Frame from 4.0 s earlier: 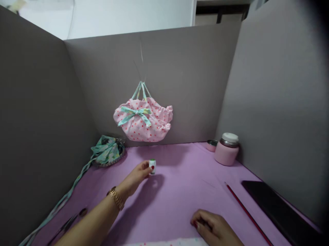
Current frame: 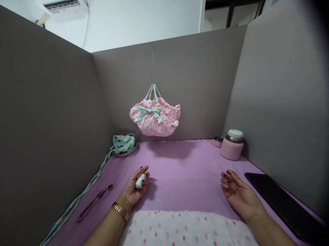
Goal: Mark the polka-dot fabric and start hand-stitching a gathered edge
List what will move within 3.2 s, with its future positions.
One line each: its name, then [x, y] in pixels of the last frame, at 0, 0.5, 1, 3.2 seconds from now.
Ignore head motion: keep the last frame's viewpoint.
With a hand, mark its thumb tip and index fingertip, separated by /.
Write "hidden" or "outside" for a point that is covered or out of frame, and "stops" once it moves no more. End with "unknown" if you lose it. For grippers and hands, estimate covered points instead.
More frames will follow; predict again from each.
white thread spool: [140, 180] [149, 180] [158, 189] [165, 145]
left hand: [144, 169]/[147, 168] [149, 173]/[154, 173] [159, 180]/[166, 181] [194, 196]/[191, 175]
right hand: [228, 172]/[231, 173] [210, 186]/[209, 183] unknown

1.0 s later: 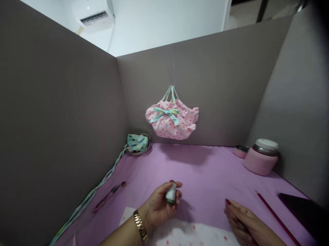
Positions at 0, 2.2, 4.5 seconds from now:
white thread spool: [171, 193] [170, 146] [170, 146]
left hand: [174, 184]/[181, 186] [214, 208]/[210, 184] [174, 213]/[170, 187]

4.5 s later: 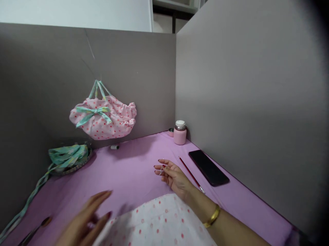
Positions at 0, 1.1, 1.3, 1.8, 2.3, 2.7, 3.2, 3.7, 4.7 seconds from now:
left hand: [105, 217]/[104, 192] [147, 194]/[152, 195] [147, 200]/[152, 195] [156, 215]/[158, 226] [150, 194]/[153, 199] [145, 188]/[147, 193] [136, 182]/[138, 183] [167, 160]/[169, 158] unknown
right hand: [161, 165]/[161, 161] [148, 185]/[151, 196] [147, 186]/[149, 193] [166, 160]/[164, 164] [151, 180]/[151, 189] [145, 193]/[148, 201] unknown

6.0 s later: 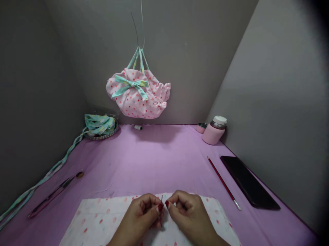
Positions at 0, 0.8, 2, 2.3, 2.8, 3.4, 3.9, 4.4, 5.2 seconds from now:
sewing needle: [162, 200] [164, 201] [165, 201] [164, 203] [165, 206] [156, 195] [72, 159] hidden hidden
left hand: [165, 204]/[163, 209] [166, 206]/[163, 210] [168, 206]/[163, 211] [168, 208]/[163, 212] [165, 212]/[164, 214] [154, 195]/[153, 202] [78, 165]/[78, 163] unknown
right hand: [170, 205]/[168, 213] [171, 205]/[170, 213] [171, 206]/[170, 214] [169, 204]/[164, 210] [168, 206]/[165, 208] [200, 165]/[203, 168] [217, 162]/[221, 163] [221, 162]/[224, 162] [134, 189]/[133, 193]

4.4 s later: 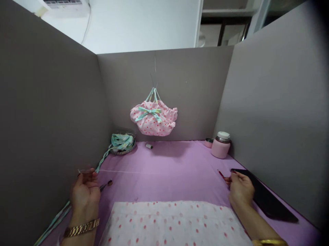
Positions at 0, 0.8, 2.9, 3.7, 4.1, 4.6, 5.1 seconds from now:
white thread spool: [149, 146] [149, 146] [149, 146] [149, 146] [136, 162] [140, 159] [145, 157]
right hand: [228, 172]/[232, 173] [158, 188]/[157, 193] [217, 148]/[221, 150] unknown

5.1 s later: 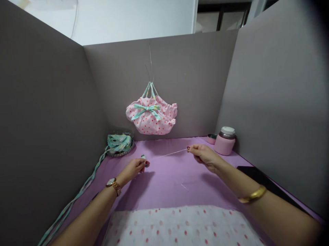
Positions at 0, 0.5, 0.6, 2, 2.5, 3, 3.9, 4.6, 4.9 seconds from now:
white thread spool: [144, 159] [155, 161] [155, 161] [144, 174] [137, 170] [134, 170] [130, 170] [122, 171] [122, 171]
pink thread snips: [90, 205] [90, 205] [90, 205] [90, 205] [98, 198] [127, 165] [167, 166] [151, 173] [136, 188]
left hand: [149, 162]/[149, 166] [143, 163]/[144, 161] [148, 159]/[147, 158] [148, 173]/[148, 170] [139, 169]/[141, 167] unknown
right hand: [186, 148]/[192, 152] [196, 163]/[195, 164] [198, 165]/[195, 167] [197, 180]/[195, 179] [59, 233]/[72, 219] [117, 177]/[125, 162] [161, 170]/[164, 176] [147, 176]/[145, 186] [136, 188]/[130, 206]

